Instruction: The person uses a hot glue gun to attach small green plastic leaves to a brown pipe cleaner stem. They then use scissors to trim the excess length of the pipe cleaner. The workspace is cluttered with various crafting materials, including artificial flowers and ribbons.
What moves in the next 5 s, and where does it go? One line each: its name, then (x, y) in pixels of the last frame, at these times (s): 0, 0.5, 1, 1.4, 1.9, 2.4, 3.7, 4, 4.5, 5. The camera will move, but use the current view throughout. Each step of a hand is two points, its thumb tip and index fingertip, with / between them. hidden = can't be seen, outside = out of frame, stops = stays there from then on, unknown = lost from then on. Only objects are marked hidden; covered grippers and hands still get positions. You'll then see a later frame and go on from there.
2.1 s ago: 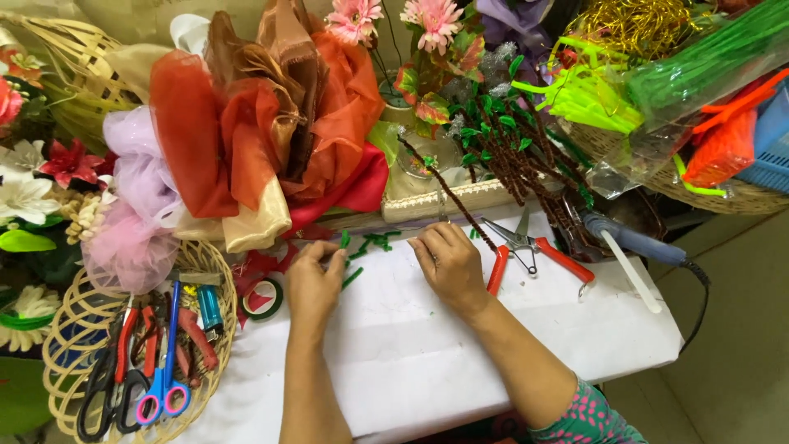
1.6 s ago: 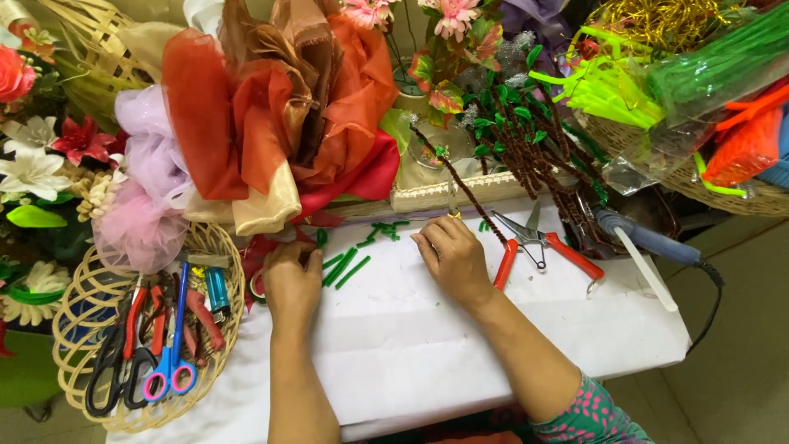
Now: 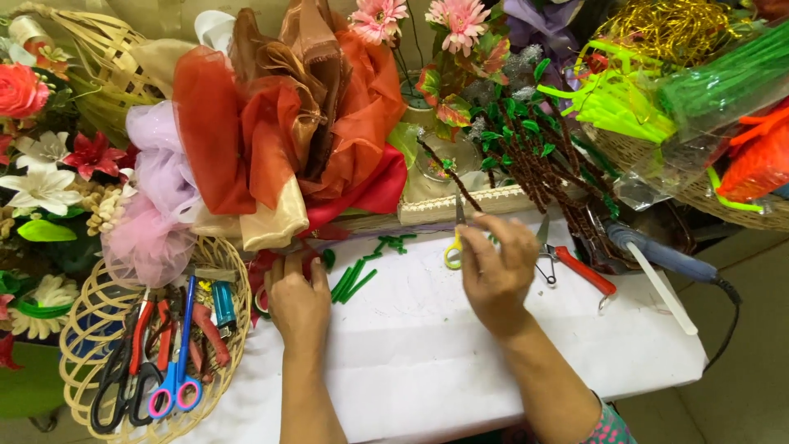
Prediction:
blue-grey hot glue gun: (657, 253) (657, 253) (657, 253) (657, 253) (657, 253) (657, 253) (741, 353) (614, 374) (553, 381) (544, 375)
brown pipe cleaner stem with silver flower: (461, 186) (459, 189) (459, 189) (473, 189) (470, 217) stops
small green leaf: (328, 258) (328, 258) (328, 258) (326, 256) (323, 254) (334, 257) (451, 315) (481, 334) (474, 340) (472, 341)
left hand: (314, 262)/(300, 257) (325, 259)/(302, 258) (336, 262)/(323, 257) (328, 258)/(318, 253) (316, 255)/(323, 243) (328, 260)/(322, 244) (447, 321)/(445, 301) (475, 340)/(475, 324) (469, 346)/(467, 335) (470, 347)/(467, 336)
right hand: (463, 233)/(458, 230) (469, 218)/(486, 213) (475, 232)/(470, 209) (508, 236)/(496, 215) (479, 267)/(489, 240) (662, 314)/(691, 297) (727, 398)/(733, 367) (610, 423)/(613, 396) (551, 421)/(560, 395) (546, 413)/(559, 403)

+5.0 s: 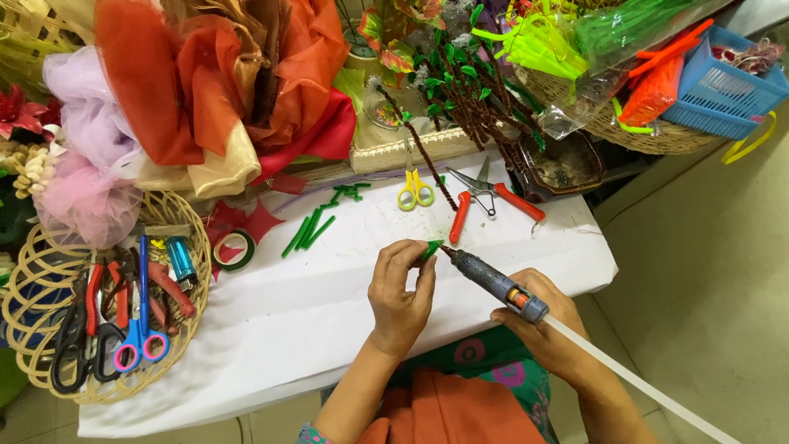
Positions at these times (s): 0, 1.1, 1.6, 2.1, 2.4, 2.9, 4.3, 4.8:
blue-grey hot glue gun: (493, 281) (494, 279) (495, 280) (497, 280) (499, 280) (499, 281) (587, 170) (582, 175)
small green leaf: (430, 249) (433, 247) (436, 249) (441, 250) (442, 250) (440, 249) (394, 188) (388, 177)
left hand: (429, 256)/(425, 245) (428, 258)/(429, 254) (433, 259)/(434, 256) (438, 260)/(440, 259) (437, 260)/(439, 258) (436, 260)/(437, 256) (384, 190)/(386, 184) (379, 181)/(381, 172)
right hand: (495, 308)/(506, 300) (490, 305)/(510, 303) (495, 311)/(497, 287) (497, 307)/(506, 294) (498, 307)/(511, 299) (498, 309)/(510, 300) (591, 184)/(590, 167) (621, 173)/(620, 156)

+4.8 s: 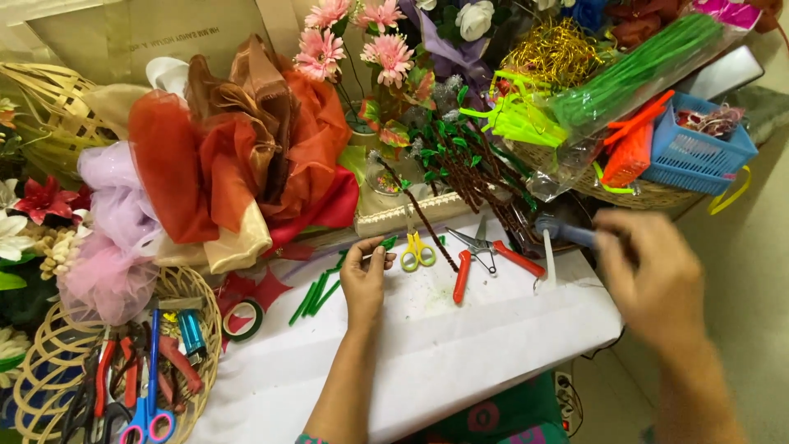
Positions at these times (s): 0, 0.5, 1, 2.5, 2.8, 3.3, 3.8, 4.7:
brown pipe cleaner stem with silver flower: (420, 215) (415, 206) (415, 199) (401, 218) (404, 216) (397, 223) (408, 231) (419, 236)
small green leaf: (388, 243) (393, 235) (390, 233) (387, 231) (392, 233) (412, 250) (416, 253) (429, 265)
left hand: (380, 247)/(381, 239) (382, 240)/(385, 231) (383, 241)/(383, 232) (382, 239)/(382, 227) (384, 239)/(385, 226) (413, 245)/(413, 238) (411, 247)/(412, 242) (430, 261)/(424, 252)
right hand: (602, 238)/(600, 222) (426, 244)/(431, 217) (438, 231)/(428, 236) (431, 243)/(416, 247) (428, 245)/(418, 245) (420, 250)/(410, 255) (428, 242)/(422, 233) (429, 258)/(422, 246)

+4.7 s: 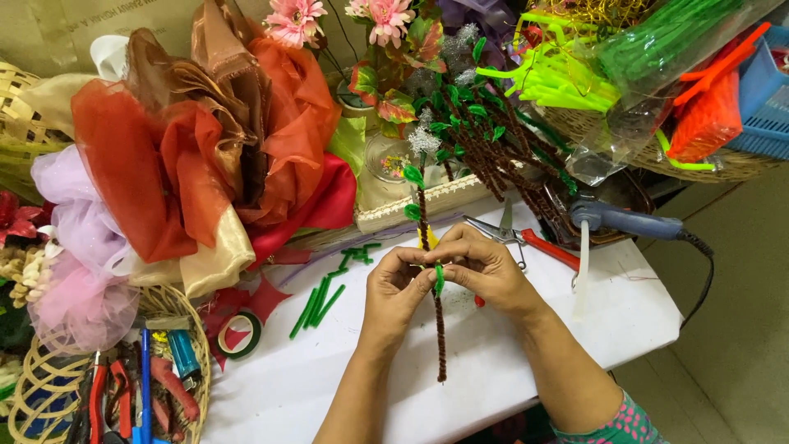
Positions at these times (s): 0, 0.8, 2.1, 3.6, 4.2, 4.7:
brown pipe cleaner stem with silver flower: (425, 242) (431, 235) (438, 232) (434, 232) stops
small green leaf: (439, 277) (452, 251) (442, 243) (441, 242) (442, 245) (433, 246)
left hand: (441, 271)/(433, 259) (432, 264)/(416, 237) (435, 261)/(432, 265) (429, 261)/(434, 267) (431, 261)/(436, 267) (427, 259)/(430, 261)
right hand: (439, 271)/(429, 256) (462, 242)/(456, 234) (451, 237)/(458, 231) (440, 248)/(446, 235) stops

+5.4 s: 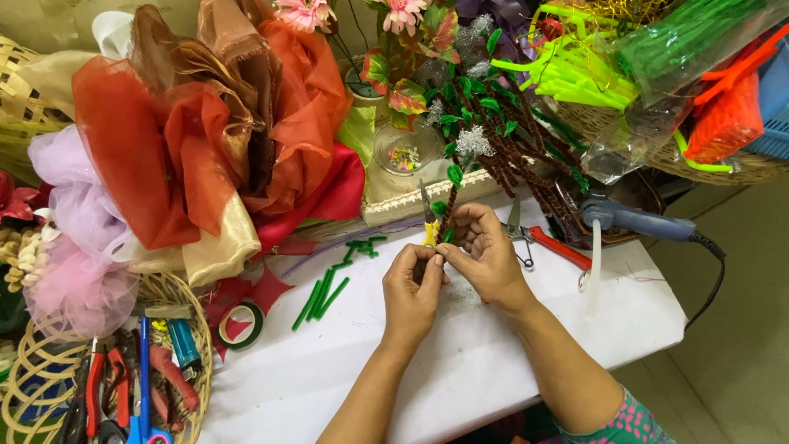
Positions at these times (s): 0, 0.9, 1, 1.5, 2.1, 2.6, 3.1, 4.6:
brown pipe cleaner stem with silver flower: (443, 228) (441, 228) (441, 229) (441, 230) (427, 230) (435, 229) (423, 226) (435, 225)
small green leaf: (448, 236) (446, 236) (446, 237) (445, 237) (436, 238) (443, 237) (431, 242) (441, 240)
left hand: (435, 257)/(440, 263) (430, 249)/(435, 261) (429, 251)/(437, 262) (430, 253)/(439, 264) (420, 251)/(430, 258) (426, 252)/(435, 261) (418, 248)/(429, 260) (426, 248)/(432, 259)
right hand: (443, 247)/(458, 213) (441, 247)/(454, 211) (440, 246)/(453, 209) (442, 246)/(452, 210) (442, 245)/(452, 205) (439, 244)/(439, 232) (433, 251)/(425, 244) (440, 252)/(440, 228)

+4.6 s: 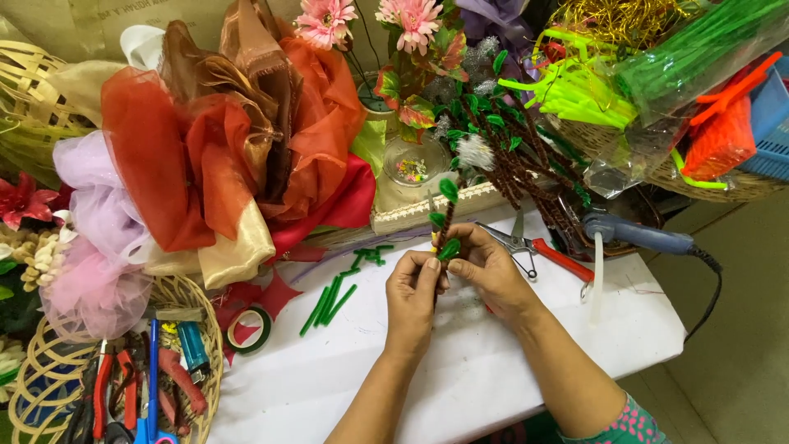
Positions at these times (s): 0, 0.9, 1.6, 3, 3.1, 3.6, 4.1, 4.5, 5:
brown pipe cleaner stem with silver flower: (444, 234) (414, 226) (412, 229) (408, 239) stops
small green leaf: (450, 249) (424, 239) (422, 237) (422, 242) stops
left hand: (435, 256)/(441, 267) (412, 251)/(419, 258) (412, 252)/(419, 255) (413, 253)/(414, 259) stops
right hand: (448, 260)/(448, 237) (460, 249)/(463, 270) (466, 240)/(468, 261) (424, 292)/(426, 291) (424, 294)/(425, 293) (427, 289)/(425, 288) (424, 291)/(424, 291) stops

